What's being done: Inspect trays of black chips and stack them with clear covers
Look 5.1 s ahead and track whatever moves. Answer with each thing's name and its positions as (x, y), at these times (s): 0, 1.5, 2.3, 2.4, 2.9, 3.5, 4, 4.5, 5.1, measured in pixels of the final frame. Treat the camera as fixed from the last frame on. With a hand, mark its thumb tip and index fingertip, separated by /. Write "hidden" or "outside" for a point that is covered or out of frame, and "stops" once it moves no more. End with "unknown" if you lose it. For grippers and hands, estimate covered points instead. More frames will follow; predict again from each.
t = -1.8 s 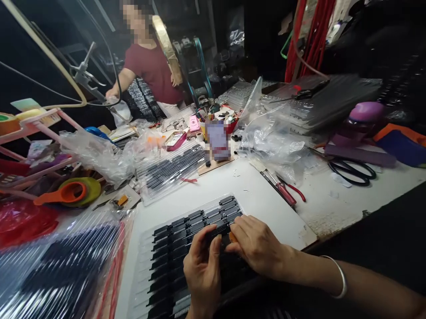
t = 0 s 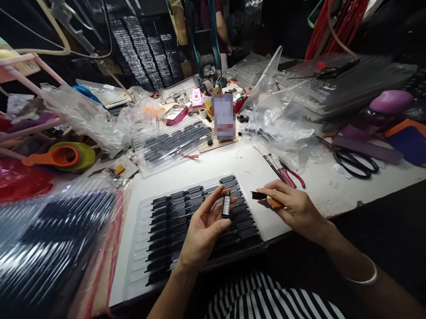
orange utility knife: (274, 203) hidden hidden hidden (275, 182) stops
black chip module: (226, 206) (229, 203) (231, 205) (231, 206) (233, 211) (233, 211) (236, 214) (237, 217) (236, 257)
flat black chip lid: (259, 195) (277, 203) stops
left hand: (230, 218)/(223, 187) (238, 215)/(229, 190) (236, 219)/(231, 191) (237, 221)/(232, 192) (243, 224)/(232, 196) (242, 225)/(234, 197) (245, 229)/(238, 199) (244, 229)/(239, 201) (238, 249)/(244, 238)
right hand: (267, 202)/(255, 193) (252, 173)/(253, 174) (251, 188)/(249, 189) (247, 192)/(246, 193) (235, 197)/(236, 199) (232, 198)/(232, 201) (250, 208)/(233, 206) (252, 218)/(232, 209) (205, 194)/(202, 189)

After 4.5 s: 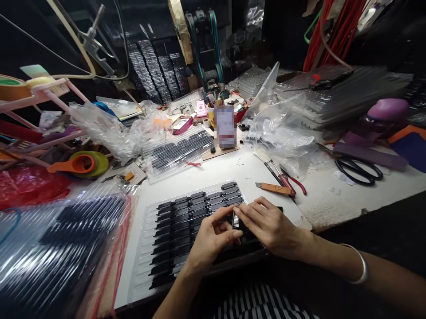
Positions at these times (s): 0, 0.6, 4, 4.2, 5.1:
black chip module: (236, 222) (234, 259) (300, 312) (274, 300) (226, 226)
flat black chip lid: (280, 209) (280, 209) (280, 209) (280, 209) (262, 203)
left hand: (243, 233)/(239, 206) (236, 251)/(243, 242) (307, 293)/(307, 294) (279, 284)/(281, 280) (230, 241)/(224, 212)
right hand: (250, 222)/(232, 213) (207, 199)/(204, 194) outside (299, 214)/(302, 211) (261, 208)/(259, 197)

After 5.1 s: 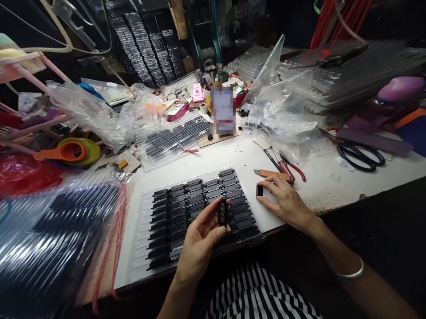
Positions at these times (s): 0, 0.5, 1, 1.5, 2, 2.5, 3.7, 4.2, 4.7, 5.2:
black chip module: (222, 213) (233, 211) (238, 210) (241, 211) (243, 212) (246, 217) (252, 231) (257, 244) (255, 208) (253, 183)
flat black chip lid: (260, 190) (242, 210) (244, 209) (246, 210) (246, 212) hidden hidden hidden hidden hidden
left hand: (226, 227)/(220, 199) (236, 225)/(232, 196) (244, 225)/(236, 195) (247, 225)/(238, 195) (251, 229)/(242, 197) (250, 226)/(248, 211) (250, 240)/(253, 226) (253, 250)/(258, 249) (194, 223)/(197, 218) (200, 167)/(200, 172)
right hand: (259, 195)/(257, 184) (246, 221)/(240, 200) (247, 217)/(242, 199) (252, 219)/(247, 200) (253, 221)/(246, 203) (257, 214)/(257, 215) (265, 231)/(255, 223) (262, 245)/(256, 243) (240, 183)/(240, 187) (262, 178)/(261, 184)

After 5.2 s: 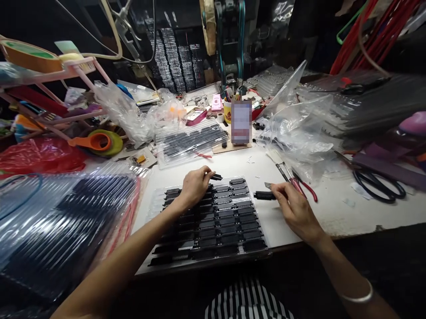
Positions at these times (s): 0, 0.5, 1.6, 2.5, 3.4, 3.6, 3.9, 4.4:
black chip module: (265, 195) (270, 203) (271, 205) (271, 207) (197, 260) (145, 245) (137, 231) (159, 289)
clear tray of black chips: (206, 222) (206, 222) (206, 222) (206, 222) (206, 222) (203, 220) (199, 210) (196, 212)
left hand: (214, 172)/(213, 176) (207, 184)/(212, 183) (203, 172)/(208, 171) (145, 215)/(145, 199) (190, 267)/(191, 254) (145, 251)/(139, 243) (131, 236)/(130, 231) (163, 283)/(158, 244)
right hand: (274, 191)/(273, 196) (281, 200)/(279, 202) (282, 201)/(280, 203) (276, 203)/(281, 202) (265, 258)/(262, 226) (260, 252)/(259, 220) (253, 237)/(252, 210) (184, 244)/(175, 235)

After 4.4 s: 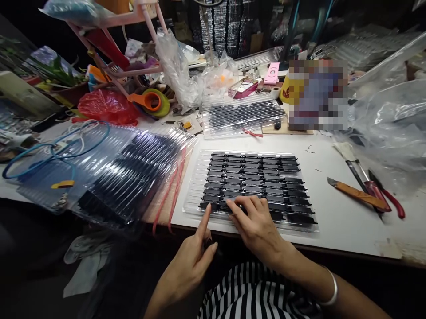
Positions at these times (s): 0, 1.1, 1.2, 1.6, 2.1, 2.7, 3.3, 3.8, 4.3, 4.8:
black chip module: (209, 243) (209, 248) (207, 248) (209, 251) (206, 247) (225, 248) hidden hidden hidden hidden
black chip module: hidden hidden hidden (223, 188) (222, 188) (230, 243) (220, 245) (227, 244) (231, 246) (244, 256)
left hand: (213, 240)/(207, 205) (214, 244)/(208, 208) (213, 242)/(204, 207) (205, 237)/(195, 205) (201, 229)/(206, 243) (231, 252)/(232, 239) (217, 244)/(195, 207) (228, 241)/(205, 197) (232, 243)/(207, 198) (246, 254)/(219, 202)
right hand: (236, 213)/(227, 203) (238, 215)/(224, 209) (234, 204)/(225, 202) (220, 185)/(221, 188) (228, 181)/(229, 184) (239, 235)/(238, 239) (270, 232)/(263, 228) (274, 242)/(266, 238) (299, 238)/(292, 232) (329, 239)/(319, 226)

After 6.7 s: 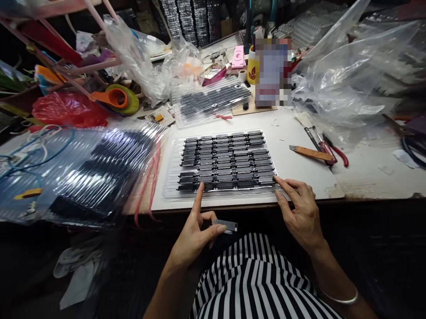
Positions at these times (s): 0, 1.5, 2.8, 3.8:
black chip module: hidden hidden (249, 169) (262, 161)
black chip module: (226, 226) (224, 217) (282, 160) (283, 159)
left hand: (225, 223)/(200, 185) (222, 213)/(214, 180) (259, 162)/(259, 158) (261, 158)/(257, 152)
right hand: (279, 193)/(275, 176) (280, 174)/(277, 159) (286, 162)/(285, 157) (309, 147)/(303, 147)

